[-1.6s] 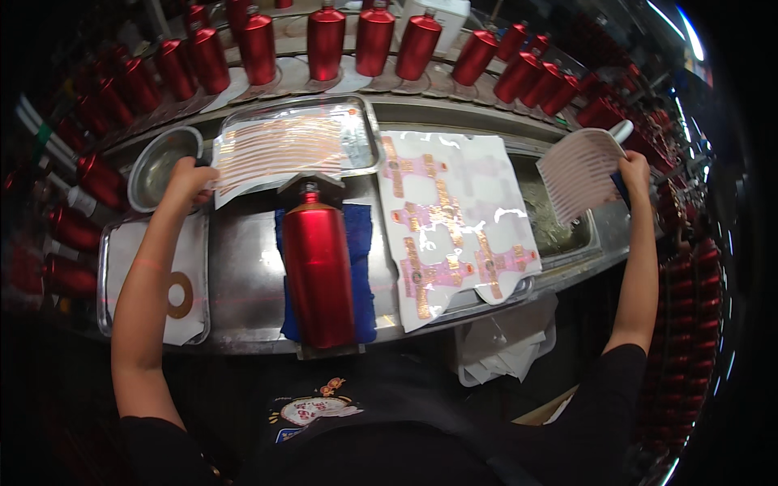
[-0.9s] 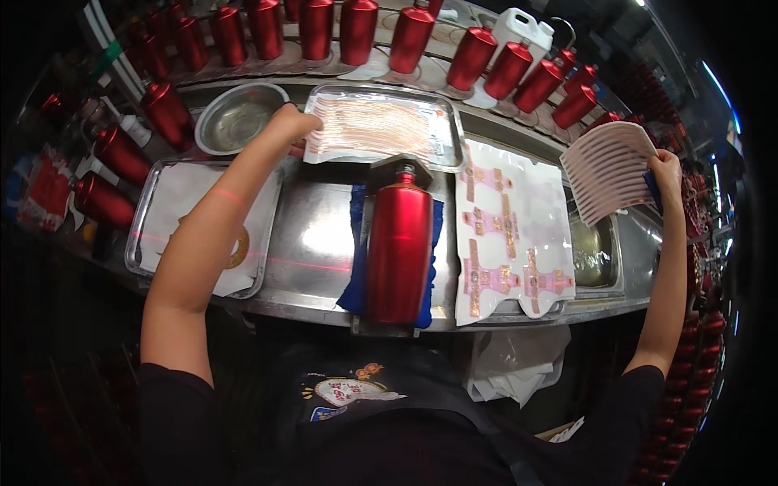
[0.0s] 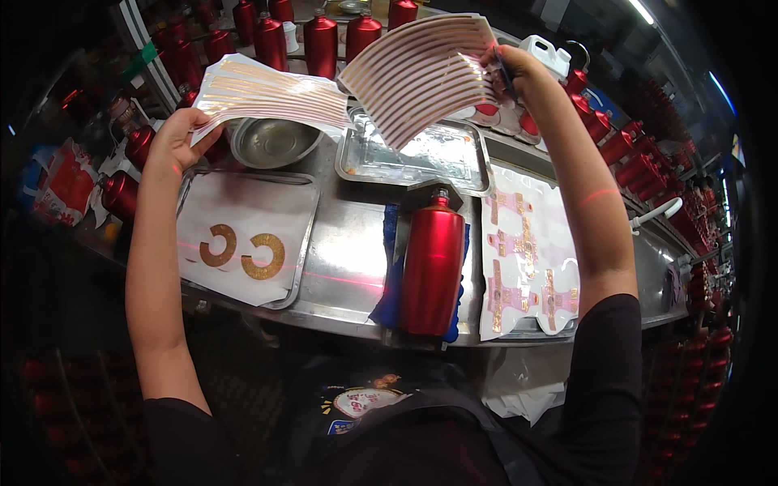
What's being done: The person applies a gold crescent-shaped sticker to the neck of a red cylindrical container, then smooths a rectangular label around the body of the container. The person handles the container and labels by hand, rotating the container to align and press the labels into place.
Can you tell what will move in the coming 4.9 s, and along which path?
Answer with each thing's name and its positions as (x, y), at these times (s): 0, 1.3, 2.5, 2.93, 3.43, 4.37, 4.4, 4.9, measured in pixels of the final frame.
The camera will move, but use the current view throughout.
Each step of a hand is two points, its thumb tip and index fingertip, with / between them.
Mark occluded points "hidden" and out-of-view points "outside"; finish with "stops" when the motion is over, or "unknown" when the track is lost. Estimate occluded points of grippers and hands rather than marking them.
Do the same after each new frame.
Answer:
sheet of gold strips: (270, 97) (388, 108) (383, 157) stops
sheet of gold strips: (419, 73) (390, 160) hidden hidden hidden hidden hidden hidden
blue squeegee card: (506, 78) (492, 161) (510, 253) (472, 319) hidden hidden hidden hidden
left hand: (206, 117)/(214, 110) (332, 128)/(336, 121) (418, 270)/(392, 234) (429, 275)/(394, 246) (440, 294)/(406, 248) (336, 190)/(318, 192) (324, 174)/(302, 181) (328, 176)/(308, 173)
right hand: (481, 57)/(487, 61) (473, 122)/(468, 138) (522, 226)/(501, 231) (448, 271)/(456, 249) (454, 295)/(461, 267) (457, 298)/(465, 268) (460, 296)/(465, 269) (457, 301)/(462, 270)

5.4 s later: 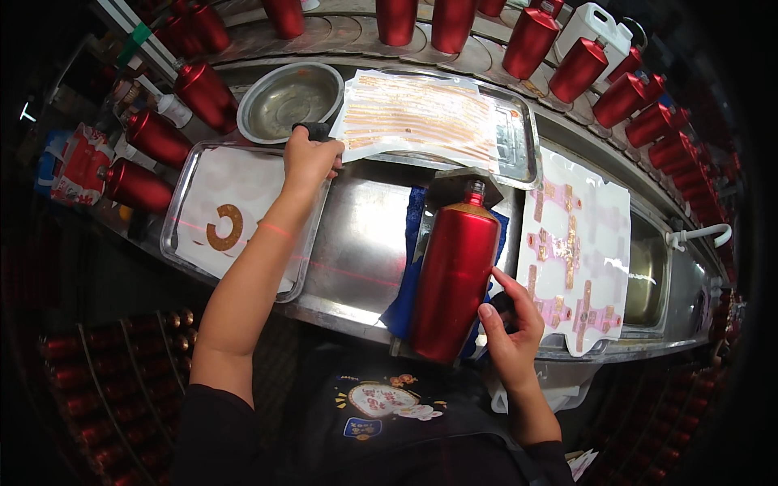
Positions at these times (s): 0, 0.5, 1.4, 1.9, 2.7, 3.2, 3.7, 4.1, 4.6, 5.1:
thin gold strip: hidden hidden (505, 311) (448, 335) (453, 335) (446, 331) stops
blue squeegee card: hidden hidden (550, 365) (486, 383) (491, 385) (483, 384) (485, 386) (484, 387) (484, 387) (479, 381)
left hand: (344, 144)/(318, 138) (337, 134)/(316, 133) (477, 305)/(476, 263) (416, 328)/(403, 298) (433, 336)/(414, 270) (419, 315)/(405, 256) (429, 322)/(413, 263) (410, 306)/(407, 260) (424, 321)/(414, 271) (422, 321)/(406, 260)
right hand: (483, 309)/(495, 271) (483, 307)/(495, 272) (531, 311)/(524, 317) (470, 342)/(475, 343) (479, 341)/(482, 346) (474, 340)/(479, 345) stops

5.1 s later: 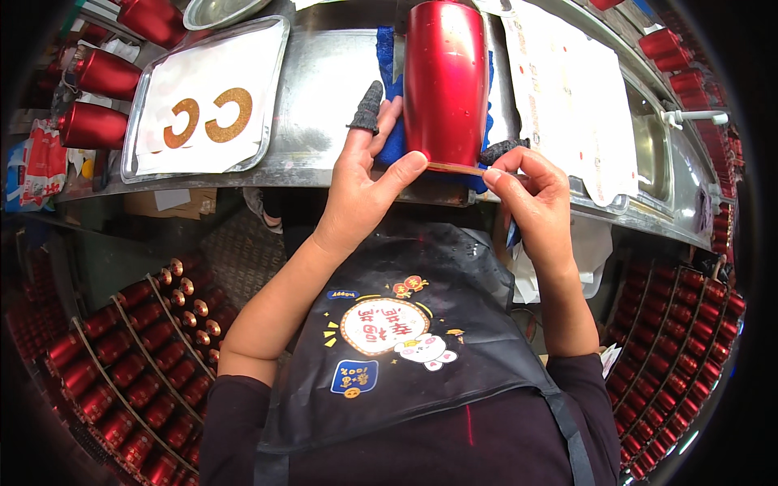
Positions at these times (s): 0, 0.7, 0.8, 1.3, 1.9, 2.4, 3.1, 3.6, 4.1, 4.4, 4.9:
left hand: (422, 156)/(388, 100) (409, 201)/(405, 179) (411, 201)/(405, 179) (422, 200)/(443, 171) (409, 201)/(407, 165) (420, 193)/(434, 172) (406, 200)/(400, 163) (415, 195)/(429, 174) (418, 180)/(421, 135) (403, 198)/(408, 172) (443, 180)/(454, 153)

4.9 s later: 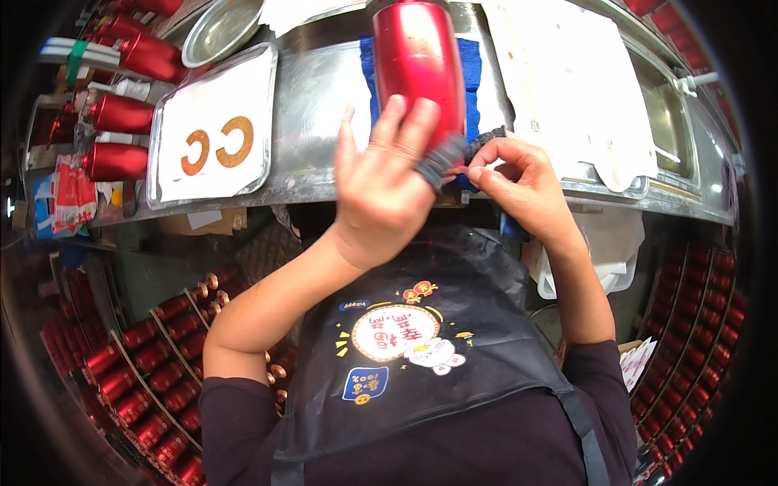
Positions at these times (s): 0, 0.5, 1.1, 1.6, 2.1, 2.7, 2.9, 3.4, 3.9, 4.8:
thin gold strip: (455, 171) (436, 174) (434, 175) (432, 177) (449, 173) (444, 175) (447, 173) (428, 173) (438, 174) (432, 175)
blue squeegee card: (509, 226) (512, 229) (507, 224) (514, 242) (512, 229) (515, 234) (511, 229) (499, 231) (510, 233) (498, 233)
left hand: (436, 182)/(441, 154) (397, 207)/(390, 180) (421, 186)/(449, 154) (394, 214)/(386, 178) (406, 196)/(421, 171) (394, 203)/(402, 177) (404, 199)/(422, 175) (415, 186)/(395, 128) (401, 206)/(398, 175) (400, 208)/(391, 169)

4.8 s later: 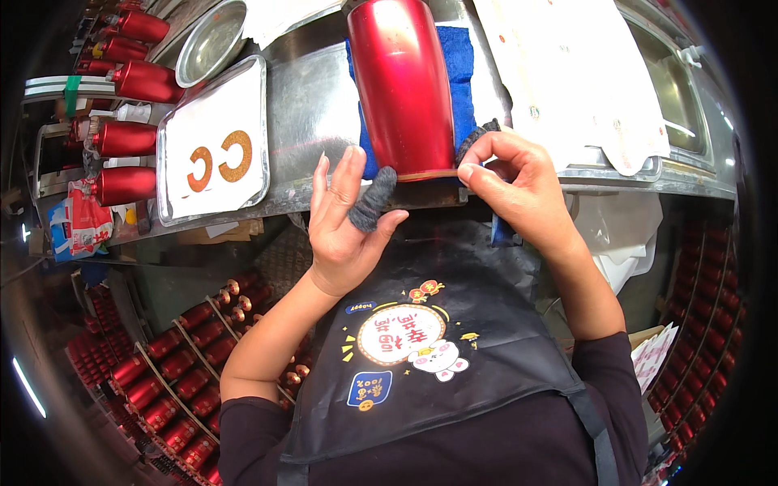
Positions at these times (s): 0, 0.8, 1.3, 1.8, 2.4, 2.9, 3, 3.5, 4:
thin gold strip: (427, 175) (422, 175) (424, 176) (429, 173) (418, 175) (421, 176) (413, 177) (425, 174) (397, 177)
blue squeegee card: (500, 231) (491, 238) (444, 232) (445, 233) (449, 239) (470, 230) (459, 241) stops
left hand: (400, 210)/(385, 172) (421, 181)/(395, 126) (403, 214)/(390, 178) (405, 214)/(392, 177) (399, 213)/(395, 183) (397, 219)/(389, 182) (396, 219)/(389, 185) (392, 212)/(394, 174) (405, 207)/(414, 178)
right hand: (459, 172)/(470, 178) (470, 175)/(465, 161) (412, 166)/(455, 127) (415, 170)/(455, 127) (425, 172)/(457, 125) (446, 164)/(453, 129) (435, 168)/(454, 129) (440, 162)/(452, 129) (446, 158)/(454, 127)

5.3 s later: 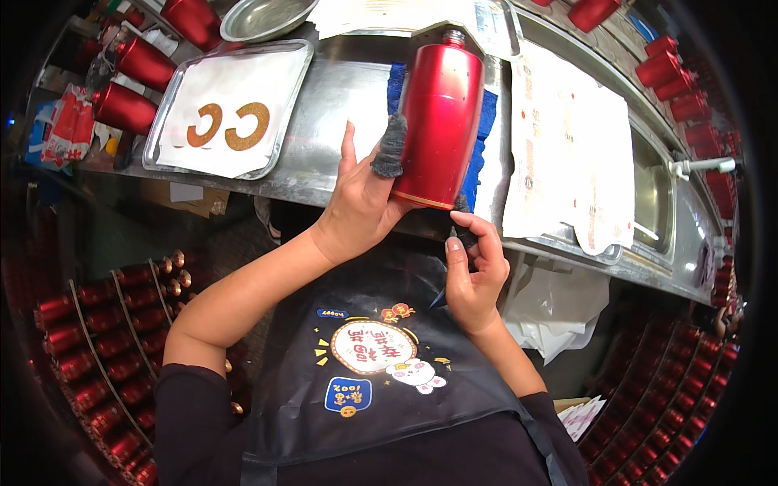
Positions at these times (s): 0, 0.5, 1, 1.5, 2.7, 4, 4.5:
red bottle: (438, 124) (444, 125) (443, 120) (435, 125) (421, 128) (431, 125) (455, 97)
pink and gold label: (535, 200) (535, 200) (535, 200) (535, 200) (639, 207) (648, 171) (607, 189)
blue squeegee card: (439, 298) (473, 277) (504, 258) (530, 239) (638, 242) (661, 220) (668, 250)
left hand: (419, 199)/(413, 131) (434, 204)/(429, 136) (435, 200)/(442, 154) (417, 201)/(421, 149) (404, 202)/(405, 147) (398, 206)/(407, 141) (561, 162)/(568, 131)
right hand: (451, 240)/(456, 216) (452, 247)/(458, 217) (451, 252)/(452, 217) (539, 189)/(538, 172) (658, 207)/(657, 211) (676, 171)/(676, 167) (657, 166)/(659, 150)

